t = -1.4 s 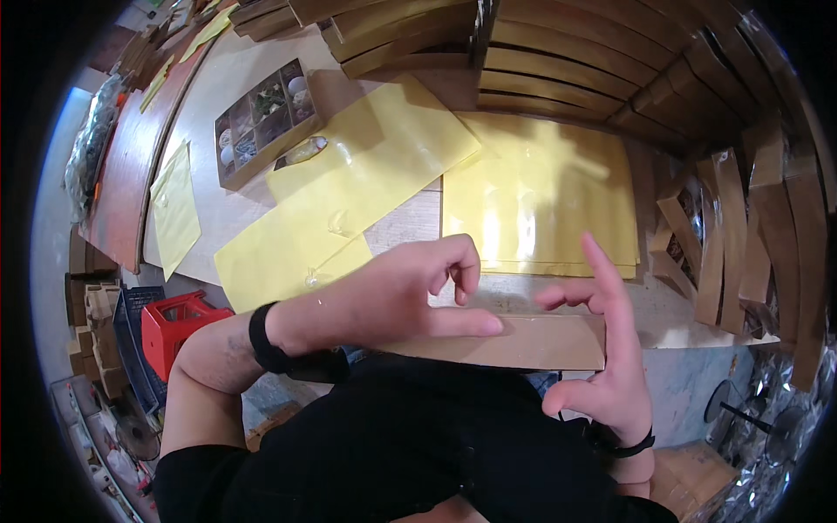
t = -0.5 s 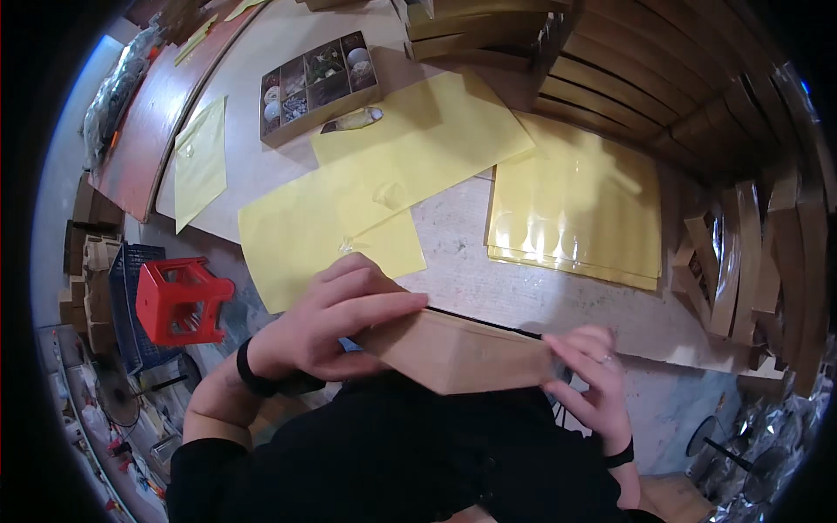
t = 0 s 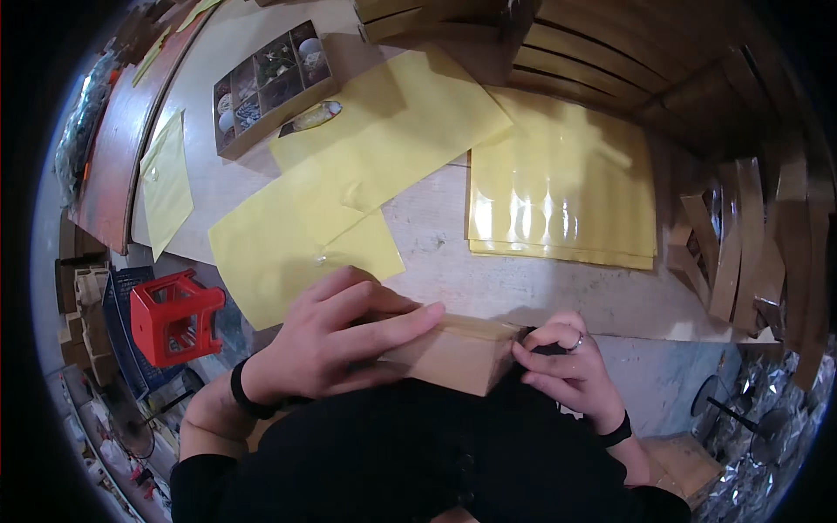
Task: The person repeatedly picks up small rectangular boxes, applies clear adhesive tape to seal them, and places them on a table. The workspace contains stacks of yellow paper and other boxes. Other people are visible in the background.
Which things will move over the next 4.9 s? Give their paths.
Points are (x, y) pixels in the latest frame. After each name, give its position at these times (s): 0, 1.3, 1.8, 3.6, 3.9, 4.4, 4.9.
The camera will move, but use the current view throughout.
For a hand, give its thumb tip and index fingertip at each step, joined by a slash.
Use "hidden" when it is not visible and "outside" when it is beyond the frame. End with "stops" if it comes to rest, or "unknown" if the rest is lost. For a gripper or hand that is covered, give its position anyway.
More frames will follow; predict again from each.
cardboard ornament box with clear lid: (273, 89) (273, 89) (273, 89) (273, 89) (273, 89) (282, 89) (269, 118)
small tape-wrapped blade: (310, 118) (441, 153) (430, 184) (431, 173) (430, 171) (436, 172) (437, 169)
long yellow sticker sheet: (390, 137) (390, 137) (399, 155) (406, 155) stops
yellow backing sheet: (288, 251) (288, 251) (245, 223) stops
left hand: (403, 365)/(441, 315) (385, 229)/(401, 168) (384, 223)/(391, 197) unknown
right hand: (526, 383)/(515, 357) (465, 139)/(453, 135) (460, 170)/(444, 165) (455, 162)/(447, 156) (457, 160)/(448, 157) stops

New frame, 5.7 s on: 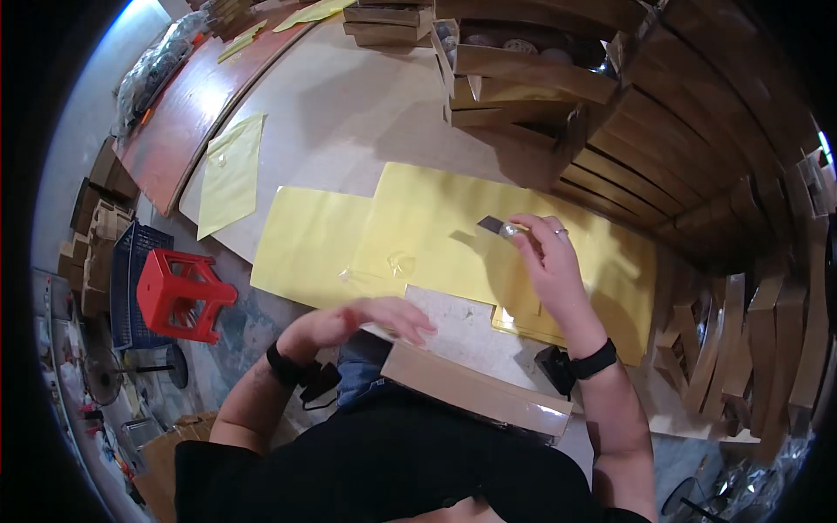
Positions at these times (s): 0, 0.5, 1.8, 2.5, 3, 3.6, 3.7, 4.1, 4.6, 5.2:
small tape-wrapped blade: (501, 229) (470, 239) (476, 221) (483, 212) (478, 214) (471, 217) (473, 217) (504, 199) (501, 209) (504, 207)
clear round sticker: hidden hidden (459, 201) (467, 169) (474, 167) (466, 163) (452, 146) (477, 123) (490, 134) (488, 129)
left hand: (395, 357)/(427, 325) (434, 271)/(448, 241) (434, 244)/(452, 202) (441, 221)/(465, 166) (435, 223)/(469, 170) (432, 209)/(463, 164) (424, 193)/(453, 153) (465, 208)/(493, 156) (475, 215)/(507, 159) (480, 212)/(506, 152)
right hand: (518, 239)/(512, 227) (486, 241)/(479, 235) (491, 225)/(489, 216) (493, 217)/(492, 209) (488, 224)/(485, 213) (479, 236)/(480, 211) (482, 236)/(482, 211) (516, 223)/(512, 202) (515, 222)/(510, 211) (516, 222)/(512, 210)

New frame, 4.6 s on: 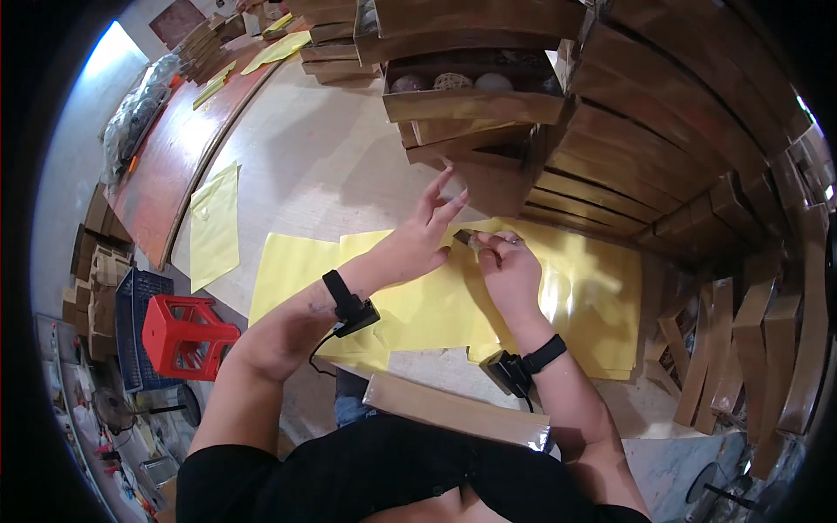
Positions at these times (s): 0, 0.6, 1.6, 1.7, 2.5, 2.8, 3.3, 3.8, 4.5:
small tape-wrapped blade: (469, 239) (472, 237) (470, 238) (470, 239) (424, 207) stops
long yellow sticker sheet: (429, 288) (430, 286) (409, 254) stops
clear round sticker: hidden hidden hidden hidden hidden hidden (442, 348) (440, 344) (427, 366)
clear round sticker: hidden hidden hidden hidden hidden hidden (427, 292) (405, 280) (421, 303)
clear round sticker: hidden hidden hidden hidden hidden hidden (372, 237) (367, 234) (393, 228)
clear round sticker: (447, 166) (445, 160) hidden hidden hidden hidden hidden hidden (333, 230)
left hand: (444, 249)/(466, 191) (449, 245)/(465, 183) (412, 237)/(426, 182) (402, 239)/(408, 177) (372, 339)/(284, 205) (381, 354)/(295, 219) (397, 368)/(318, 227) (394, 356)/(311, 223) (413, 357)/(332, 215)
right hand: (484, 251)/(479, 239) (486, 251)/(481, 238) (486, 250)/(482, 233) (484, 252)/(481, 234) (451, 334)/(468, 288) (449, 369)/(434, 295) (467, 346)/(464, 320) (493, 316)/(467, 309) (461, 376)/(439, 370)

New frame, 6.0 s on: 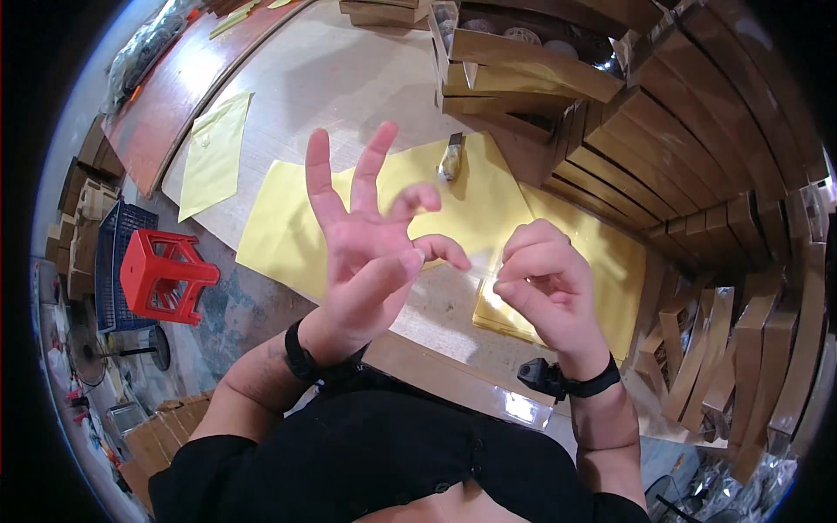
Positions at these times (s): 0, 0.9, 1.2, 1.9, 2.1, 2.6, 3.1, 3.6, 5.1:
cardboard ornament box with clear lid: (458, 380) (458, 380) (458, 380) (458, 380) (458, 380) (462, 373) (460, 372) (464, 387) (500, 412)
clear round sticker: (484, 271) (501, 214) (404, 243) (493, 269) (545, 285) (474, 374) hidden hidden hidden
clear round sticker: (425, 203) (282, 182) (351, 254) (385, 252) (395, 251) (422, 250) (412, 250) hidden hidden
clear round sticker: hidden (198, 141) (224, 167) (304, 240) (330, 262) (369, 254) (371, 267) (427, 321) hidden
left hand: (411, 258)/(318, 128) (291, 214)/(185, 176) (313, 257)/(232, 188) (362, 292)/(275, 164) (401, 382)/(334, 244) (425, 381)/(378, 249) (424, 382)/(380, 254) (444, 397)/(439, 330) (504, 401)/(551, 293)
right hand: (493, 288)/(502, 278) (507, 208)/(513, 206) (404, 235)/(416, 229) (482, 216)/(484, 214) (571, 259)/(569, 258) (469, 359)/(475, 347) (472, 412)/(521, 328) (480, 422)/(499, 377) (518, 444)/(559, 408)

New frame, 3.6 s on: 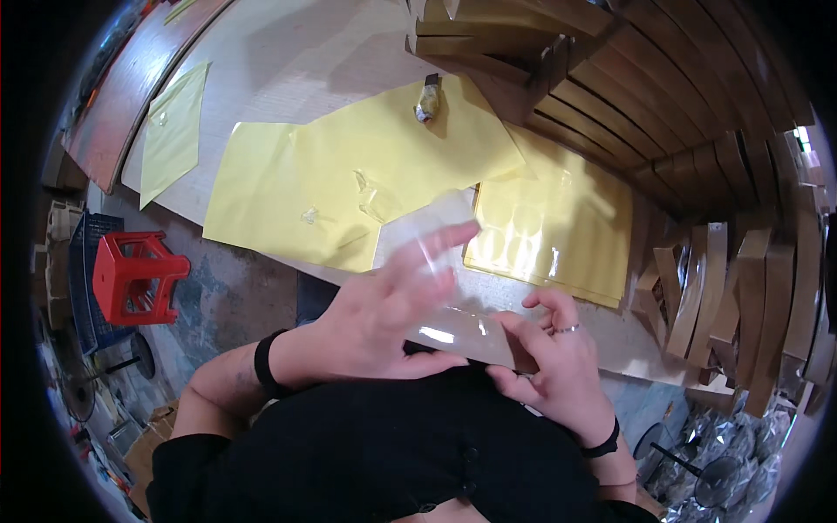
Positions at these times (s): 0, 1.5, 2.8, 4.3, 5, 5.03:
cardboard ornament box with clear lid: (464, 337) (503, 362) (478, 357) (473, 351) (492, 354) (492, 354)
left hand: (448, 350)/(456, 252) (520, 343)/(554, 221) (419, 397)/(443, 339) (475, 330)/(456, 353) (447, 414)/(455, 367) (447, 414)/(455, 368)
right hand: (488, 373)/(505, 320) (528, 394)/(563, 352) (532, 437)/(561, 347) (525, 424)/(545, 341) (531, 325)/(523, 324) (534, 321)/(527, 320)

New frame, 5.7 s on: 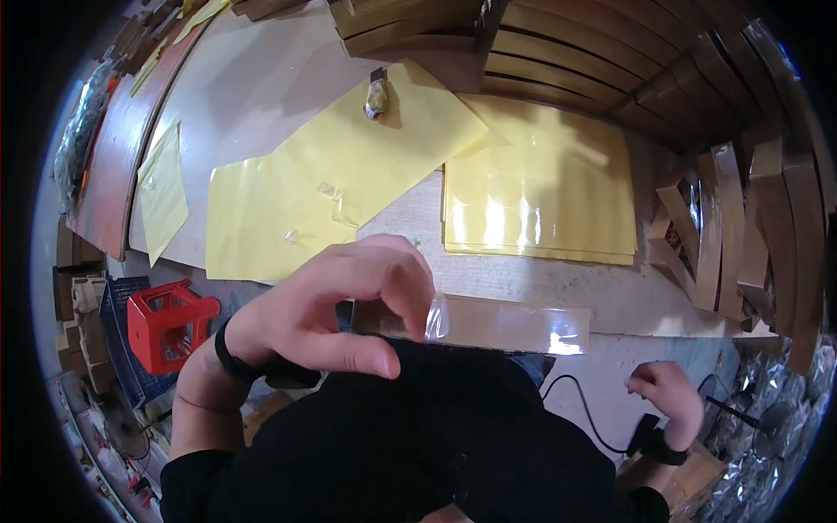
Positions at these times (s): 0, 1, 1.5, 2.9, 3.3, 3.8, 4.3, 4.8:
cardboard ornament box with clear lid: (471, 324) (471, 324) (468, 334) (488, 322) (480, 319) (476, 329) (449, 269) (256, 168)
clear round sticker: (434, 318) (516, 277) (509, 315) (521, 304) (509, 298) hidden hidden hidden
left hand: (396, 387)/(406, 341) (482, 276)/(486, 249) (489, 331)/(491, 302) (487, 283)/(490, 274) (495, 303)/(489, 279) (493, 296)/(510, 233) (342, 330)/(357, 250) (141, 239)/(156, 188)
right hand: (648, 394)/(651, 389) (531, 299)/(559, 281) (496, 364)/(540, 320) (503, 347)/(541, 307) (499, 343)/(535, 304) (489, 353)/(536, 306) (532, 338)/(576, 258) (482, 227)/(468, 171)

